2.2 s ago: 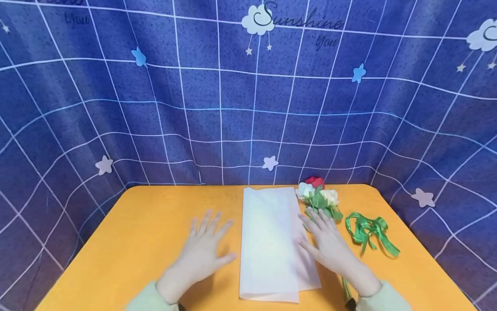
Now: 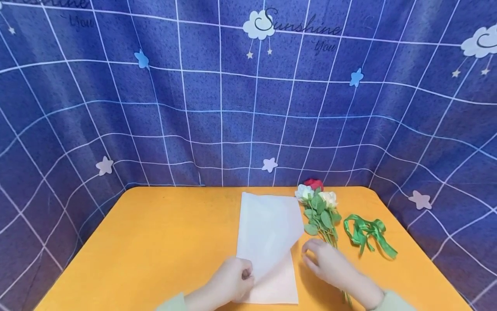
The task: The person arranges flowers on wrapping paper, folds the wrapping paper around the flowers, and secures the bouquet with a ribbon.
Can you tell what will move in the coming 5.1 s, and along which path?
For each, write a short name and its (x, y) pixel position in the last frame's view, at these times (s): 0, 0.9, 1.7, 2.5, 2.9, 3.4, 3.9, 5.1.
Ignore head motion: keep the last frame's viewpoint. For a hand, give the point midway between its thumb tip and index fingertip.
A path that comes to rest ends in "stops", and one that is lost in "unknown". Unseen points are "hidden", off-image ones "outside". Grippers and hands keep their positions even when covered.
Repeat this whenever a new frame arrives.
pale pink wrapping paper: (268, 242) (254, 247) (242, 244) stops
left hand: (245, 281) (219, 276) outside (216, 254) (216, 257) (222, 261) (227, 263) (206, 247)
right hand: (297, 256) (289, 279) (296, 277) (271, 278) (273, 277) (282, 268) (283, 260) (271, 270)

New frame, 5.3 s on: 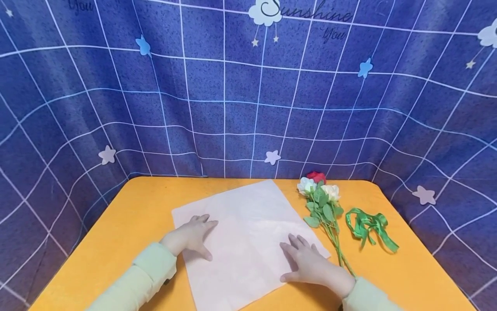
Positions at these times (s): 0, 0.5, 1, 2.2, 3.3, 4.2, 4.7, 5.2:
left hand: (210, 240) (212, 246) (211, 237) (217, 245) (218, 250) (207, 256) stops
right hand: (275, 261) (280, 257) (268, 255) (273, 254) (284, 254) (336, 228) (331, 230) (330, 224)

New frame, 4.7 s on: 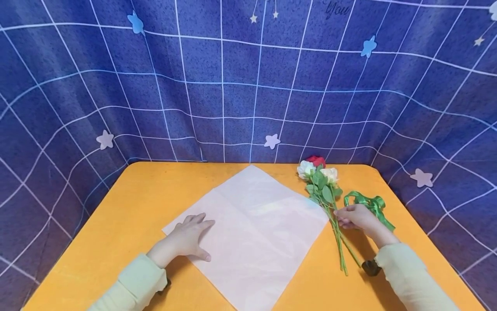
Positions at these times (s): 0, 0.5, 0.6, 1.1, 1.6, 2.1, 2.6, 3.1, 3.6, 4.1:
cream rose: (331, 204) (332, 201) (331, 199) (314, 188) (283, 187) (260, 190) (252, 195) stops
right hand: (329, 214) (329, 209) (327, 208) (308, 198) (276, 195) (254, 198) (246, 199) (247, 200) (252, 199) (265, 193)

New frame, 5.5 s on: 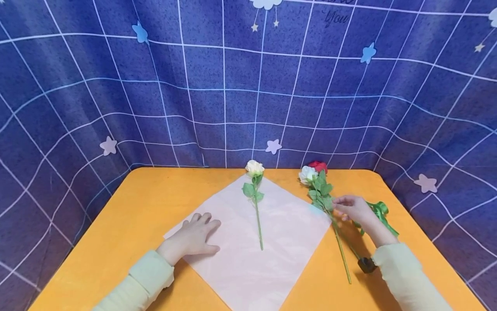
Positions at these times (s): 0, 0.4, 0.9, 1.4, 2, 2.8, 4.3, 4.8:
white rose: (325, 209) (325, 209) (325, 209) (328, 208) (332, 199) (301, 185) (248, 206) (249, 207)
right hand: (328, 203) (327, 218) (327, 222) (330, 220) (332, 209) (301, 195) (245, 212) (245, 213)

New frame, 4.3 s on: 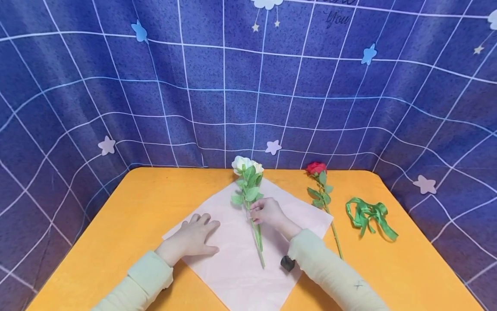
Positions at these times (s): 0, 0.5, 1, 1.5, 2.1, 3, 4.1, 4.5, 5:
right hand: (245, 213) (244, 214) (245, 213) (256, 208) (277, 198) (325, 204) (323, 211) (325, 207) (323, 198)

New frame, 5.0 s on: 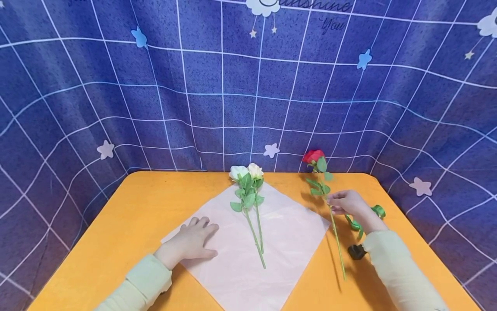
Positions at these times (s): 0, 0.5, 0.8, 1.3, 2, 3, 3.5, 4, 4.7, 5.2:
red rose: (329, 205) (308, 201) (292, 203) (269, 210) (260, 217) stops
left hand: (212, 240) (212, 239) (212, 239) (213, 239) (213, 239) (228, 248) (235, 278) (243, 306) outside (234, 280)
right hand: (321, 200) (301, 195) (285, 197) (262, 204) (254, 213) (262, 216) (268, 240) (268, 284) (266, 304) (272, 289)

